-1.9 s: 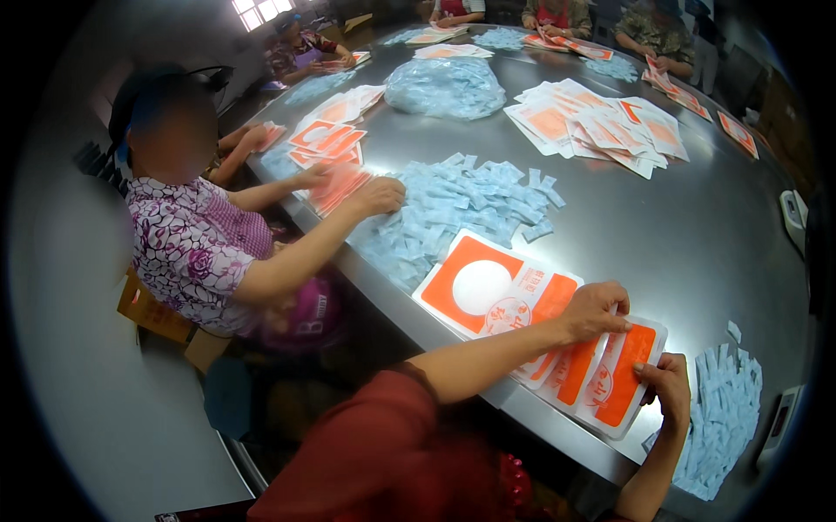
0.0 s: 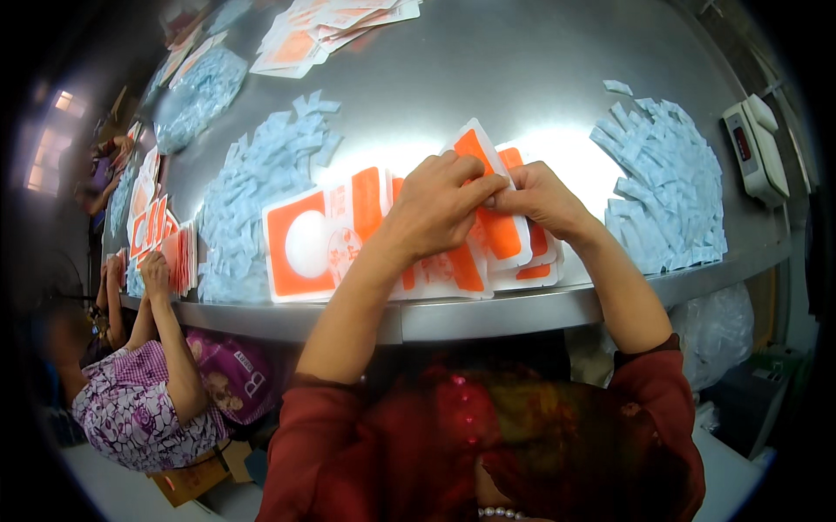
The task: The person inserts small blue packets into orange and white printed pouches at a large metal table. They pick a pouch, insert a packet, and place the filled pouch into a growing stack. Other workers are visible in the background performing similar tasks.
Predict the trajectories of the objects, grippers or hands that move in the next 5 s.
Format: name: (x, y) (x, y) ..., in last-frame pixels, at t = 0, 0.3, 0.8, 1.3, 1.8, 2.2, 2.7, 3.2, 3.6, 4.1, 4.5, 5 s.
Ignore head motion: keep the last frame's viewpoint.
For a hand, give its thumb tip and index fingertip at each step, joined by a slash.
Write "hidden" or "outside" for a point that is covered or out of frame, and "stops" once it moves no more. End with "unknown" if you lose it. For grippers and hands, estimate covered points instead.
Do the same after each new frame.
orange and white printed pouch: (481, 209) (489, 219) (477, 231) (457, 235) (481, 217) (485, 218) (478, 222) (498, 221) (464, 245) (471, 253) stops
orange and white printed pouch: (533, 268) (533, 268) (533, 268) (533, 268) (533, 268) (533, 268) (533, 268) (533, 268) (533, 268) (512, 215) (516, 222) (489, 230)
small blue packet: hidden hidden hidden hidden hidden (614, 211) (533, 170) hidden hidden hidden hidden hidden
left hand: (467, 203)/(495, 186) (475, 201)/(494, 187) (466, 196)/(481, 188) (464, 230)/(452, 210) (469, 231)/(445, 212) (474, 234)/(451, 212) (475, 236)/(457, 207) (467, 158)/(448, 90) (501, 199)/(481, 203) (489, 208)/(479, 200) (491, 196)/(508, 152) (487, 167)/(490, 133)
right hand: (490, 203)/(487, 203) (498, 209)/(504, 212) (486, 196)/(500, 215) (488, 216)/(497, 220) (610, 181)/(626, 191) (609, 222)/(616, 199) (530, 184)/(542, 145) (512, 226)/(504, 191) (508, 222)/(505, 213) (551, 208)/(557, 205) (530, 209)/(540, 193) (524, 216)/(524, 214)

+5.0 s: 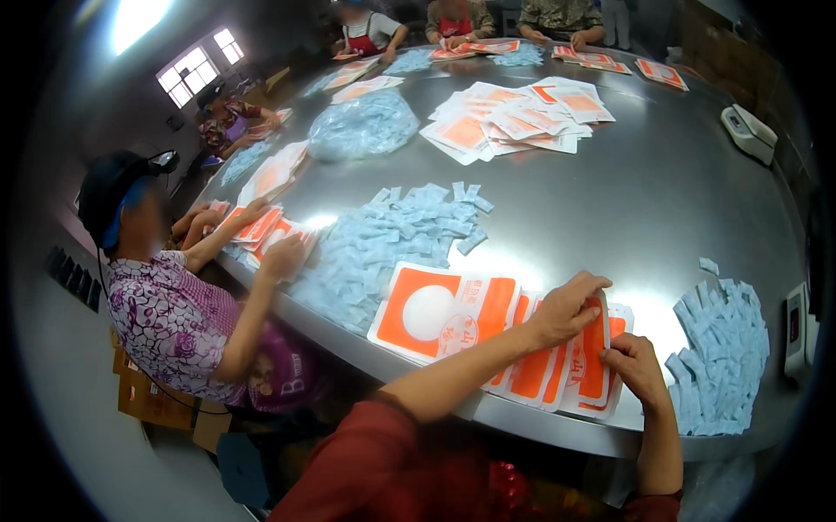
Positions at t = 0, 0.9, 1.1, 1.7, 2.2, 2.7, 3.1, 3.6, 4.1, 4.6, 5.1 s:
small blue packet: hidden hidden hidden hidden hidden hidden hidden hidden (667, 397) (625, 318) hidden
left hand: (595, 310)/(607, 284) (601, 346)/(607, 342) (604, 343)/(601, 345) (596, 347)/(607, 343) (595, 347)/(595, 343) (585, 359)/(589, 344) (586, 354)/(578, 345) (599, 348)/(598, 341) (598, 355)/(599, 347) (594, 355)/(610, 348) (600, 357)/(605, 354)
right hand: (606, 357)/(606, 356) (614, 340)/(616, 356) (610, 347)/(613, 363) (616, 341)/(615, 354) (607, 347)/(613, 356) (605, 342)/(609, 345) (620, 334)/(629, 337) (663, 390)/(683, 357) (661, 409)/(674, 394) (621, 317)/(628, 319) (605, 338)/(606, 338)

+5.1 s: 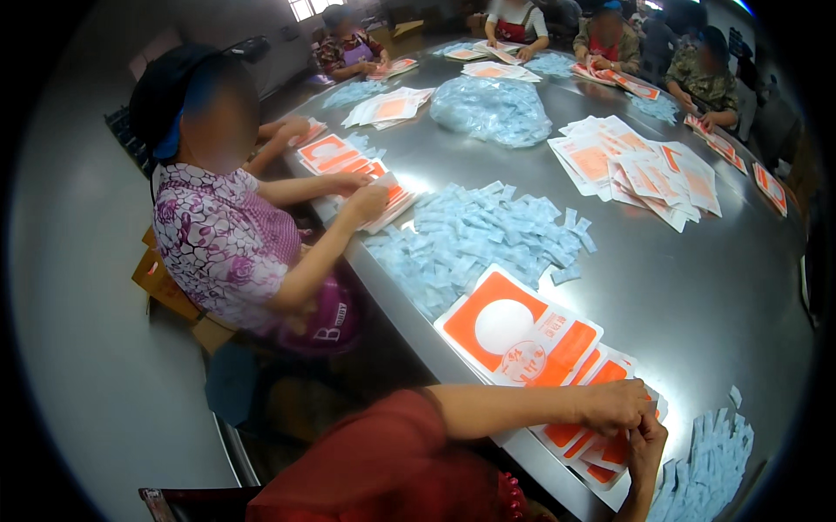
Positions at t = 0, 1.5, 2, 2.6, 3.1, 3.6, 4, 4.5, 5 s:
left hand: (619, 431)/(625, 430) (612, 435)/(629, 426) (621, 431)/(665, 415) (621, 417)/(649, 412) (639, 417)/(641, 417) (630, 416)/(620, 418) (629, 420)/(620, 420) (620, 424)/(619, 423) (611, 431)/(611, 429)
right hand: (632, 417)/(632, 417) (650, 420)/(656, 417) (656, 416)/(648, 419) (685, 406)/(717, 357) (635, 392)/(699, 284) (661, 420)/(661, 429) (625, 437)/(626, 447) (614, 447)/(616, 446) (620, 443)/(621, 443)

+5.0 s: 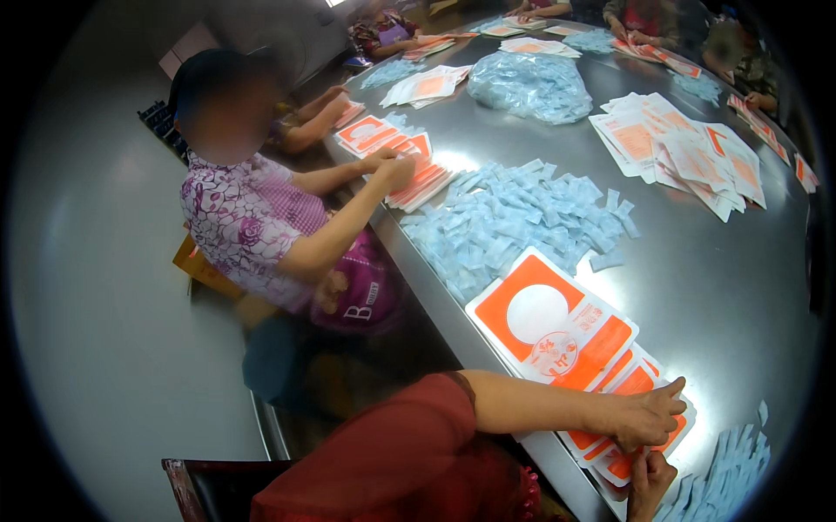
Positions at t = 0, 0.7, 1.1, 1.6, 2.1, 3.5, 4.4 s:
left hand: (637, 441)/(637, 438) (646, 429)/(641, 429) (643, 425)/(643, 425) (634, 412)/(637, 422) (635, 410)/(640, 419) (644, 418)/(644, 419) (656, 412)/(659, 410)
right hand: (644, 455)/(645, 454) (688, 475)/(704, 467) (688, 439)/(702, 421) (710, 445)/(713, 439) (711, 457)/(716, 452) (664, 449)/(657, 452) (662, 429)/(653, 436)

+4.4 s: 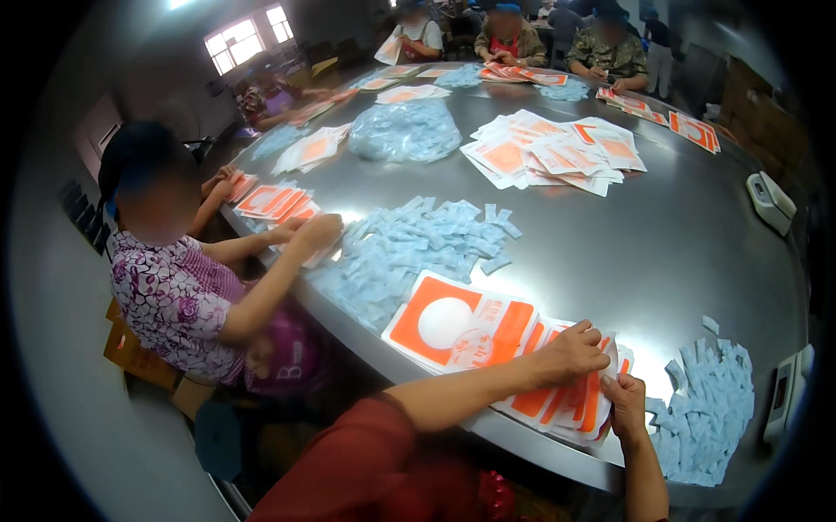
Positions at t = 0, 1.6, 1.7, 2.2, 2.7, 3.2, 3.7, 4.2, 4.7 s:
orange and white printed pouch: (585, 391) (578, 391) (578, 397) (583, 395) (585, 403) stops
small blue packet: hidden hidden hidden (668, 373) (631, 375) hidden hidden hidden hidden
left hand: (591, 366)/(592, 363) (554, 412)/(562, 388) (551, 412)/(560, 387) (573, 407)/(572, 386) (575, 408)/(576, 390) (599, 420)/(632, 388) (593, 421)/(602, 384) (590, 423)/(597, 389) (596, 407)/(597, 386)
right hand: (604, 377)/(599, 386) (612, 382)/(618, 380) (610, 383)/(616, 379) (672, 381)/(675, 379) (630, 380)/(636, 373) (614, 392)/(607, 369) (607, 390)/(600, 385) (642, 377)/(642, 354) (676, 384)/(676, 372)

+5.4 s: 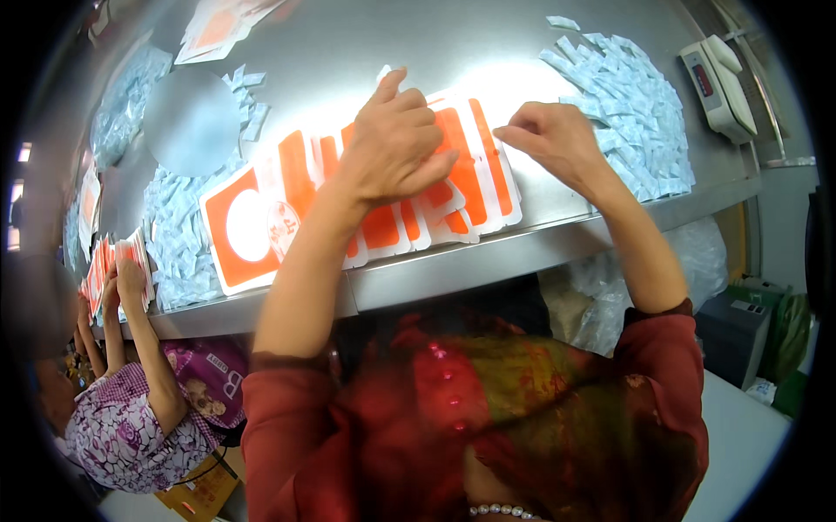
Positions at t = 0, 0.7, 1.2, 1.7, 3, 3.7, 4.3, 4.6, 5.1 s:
orange and white printed pouch: (464, 170) (449, 174) (447, 161) (446, 174) (449, 182) (447, 170) (454, 184) (456, 172) (452, 166)
left hand: (452, 151)/(414, 153) (412, 143)/(395, 143) (412, 146)/(438, 113) (435, 157)/(452, 124) (442, 150)/(442, 141) (427, 157)/(439, 138) (437, 164)/(444, 150) (433, 176)/(438, 155) (445, 184)/(406, 165)
right hand: (504, 135)/(518, 133) (462, 152)/(476, 159) (456, 141)/(454, 146) (455, 149)/(458, 153) (462, 167)/(478, 175) (450, 157)/(461, 161) (471, 159)/(476, 166) (475, 147)/(484, 158) (482, 128)/(489, 135)

